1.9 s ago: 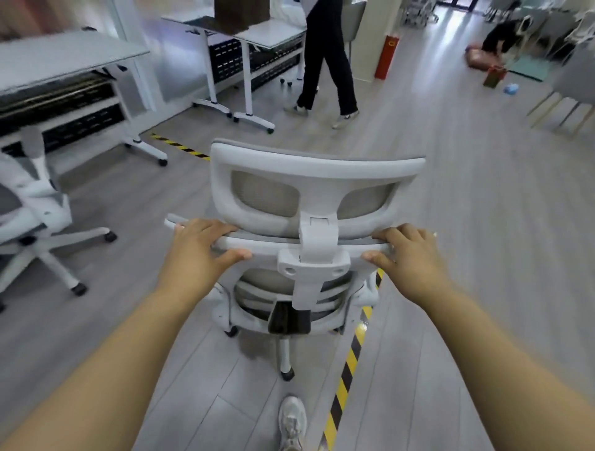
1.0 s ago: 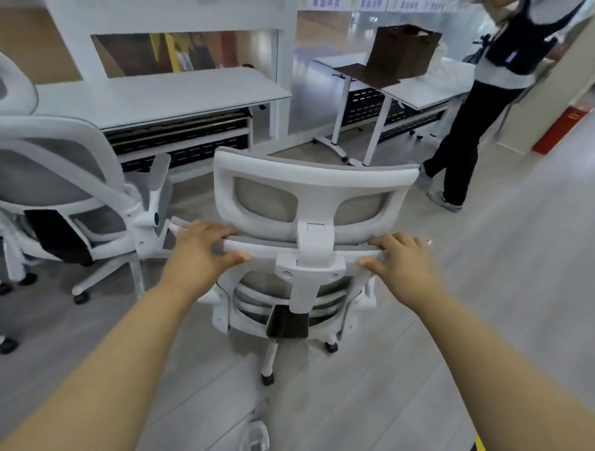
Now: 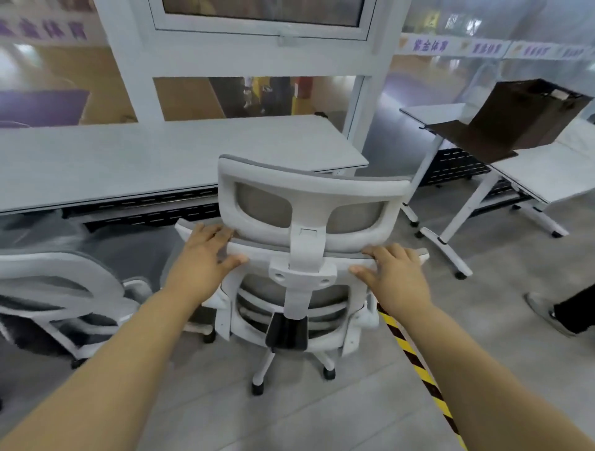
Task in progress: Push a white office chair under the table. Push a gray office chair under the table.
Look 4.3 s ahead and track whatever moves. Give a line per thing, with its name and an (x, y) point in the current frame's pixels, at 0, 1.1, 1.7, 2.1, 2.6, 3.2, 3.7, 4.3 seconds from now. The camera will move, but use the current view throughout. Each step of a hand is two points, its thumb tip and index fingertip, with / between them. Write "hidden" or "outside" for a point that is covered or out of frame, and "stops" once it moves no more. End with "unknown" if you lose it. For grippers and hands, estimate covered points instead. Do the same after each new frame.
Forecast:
white office chair with gray mesh: (297, 270) (296, 203) (296, 209) (296, 209) hidden hidden hidden hidden
left hand: (243, 254)/(232, 226) (255, 184)/(245, 161) (233, 255)/(212, 254) outside unknown
right hand: (351, 267)/(364, 249) (337, 185)/(342, 174) (319, 192)/(304, 176) (187, 356)/(158, 323) unknown

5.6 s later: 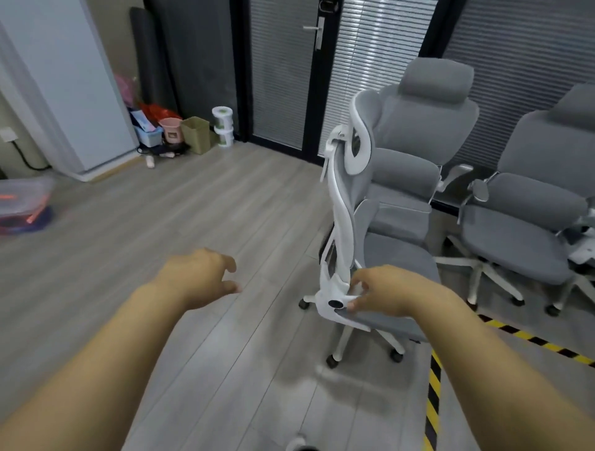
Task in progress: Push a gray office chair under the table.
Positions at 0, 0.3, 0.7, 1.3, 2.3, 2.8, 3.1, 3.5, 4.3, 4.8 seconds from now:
gray office chair with white frame: (363, 228) (363, 228) (361, 228) (371, 240) (401, 273) (456, 302) (509, 328) outside outside outside
left hand: (245, 283)/(236, 265) (257, 207)/(251, 197) (277, 162)/(274, 157) (320, 136)/(328, 134) (370, 187)/(379, 184) (447, 225)/(452, 217) (503, 251)/(507, 242) outside outside outside
right hand: (342, 303)/(348, 283) (323, 216)/(329, 205) (321, 161)/(334, 159) (330, 162)/(341, 164) (409, 231)/(429, 234) (512, 288)/(534, 291) (587, 329)/outside outside outside outside

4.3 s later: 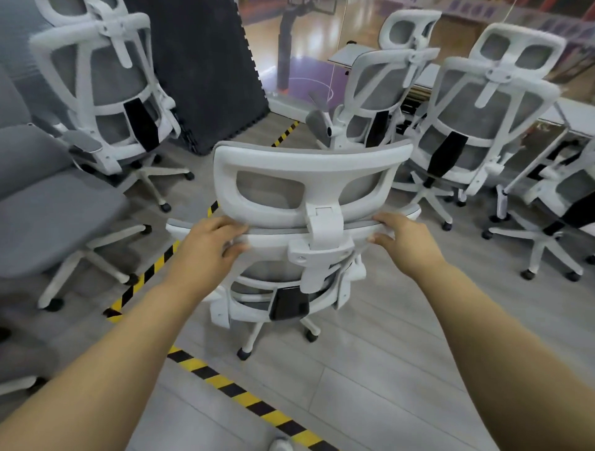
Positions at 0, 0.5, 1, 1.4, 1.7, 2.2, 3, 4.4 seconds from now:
gray office chair with white frame: (297, 251) (318, 238) (317, 235) (325, 229) stops
left hand: (243, 242)/(246, 223) (279, 214)/(279, 200) (273, 224)/(273, 200) (134, 287)/(136, 260) outside unknown
right hand: (372, 233)/(375, 214) (403, 210)/(403, 194) (401, 212)/(404, 196) (320, 260)/(325, 228) (60, 420)/(91, 349) outside unknown

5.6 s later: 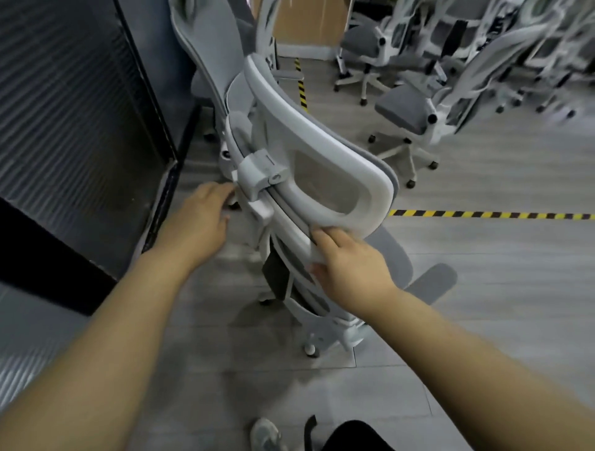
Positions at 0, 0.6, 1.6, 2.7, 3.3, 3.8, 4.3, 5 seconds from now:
gray office chair with white frame: (302, 232) (358, 251) (500, 219) outside outside outside outside (578, 58)
left hand: (226, 212)/(233, 181) (340, 225)/(347, 199) (538, 183)/(528, 163) outside outside outside outside (586, 27)/(582, 23)
right hand: (311, 275)/(313, 238) (477, 288)/(469, 264) outside outside outside outside outside outside

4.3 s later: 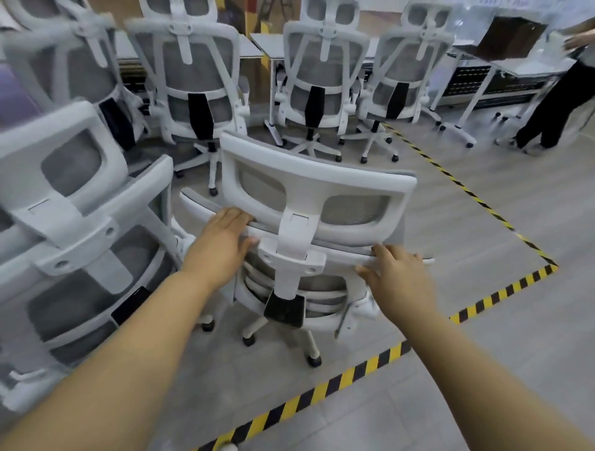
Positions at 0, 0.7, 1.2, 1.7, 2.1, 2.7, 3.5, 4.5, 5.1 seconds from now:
gray office chair with white frame: (297, 260) (265, 238) (239, 232) (228, 229) stops
left hand: (254, 233)/(253, 213) (204, 200)/(204, 182) (163, 192)/(164, 173) (143, 218)/(146, 201) (112, 349)/(101, 346) unknown
right hand: (361, 271)/(378, 256) (306, 238)/(322, 226) (267, 232)/(285, 223) (258, 232)/(268, 211) (246, 296)/(249, 264) outside unknown

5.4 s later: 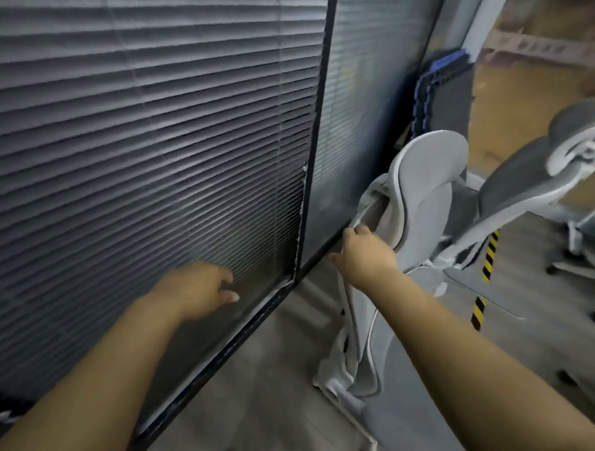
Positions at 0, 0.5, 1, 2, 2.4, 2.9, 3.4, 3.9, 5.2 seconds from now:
gray office chair with white frame: (395, 288) (398, 309) (389, 333) (428, 436) outside outside outside hidden hidden
left hand: (240, 294)/(229, 284) (275, 256)/(276, 249) (324, 261)/(335, 248) (426, 448)/(446, 428) outside outside unknown
right hand: (333, 253)/(347, 237) (353, 273)/(360, 237) (396, 391)/(401, 384) outside unknown

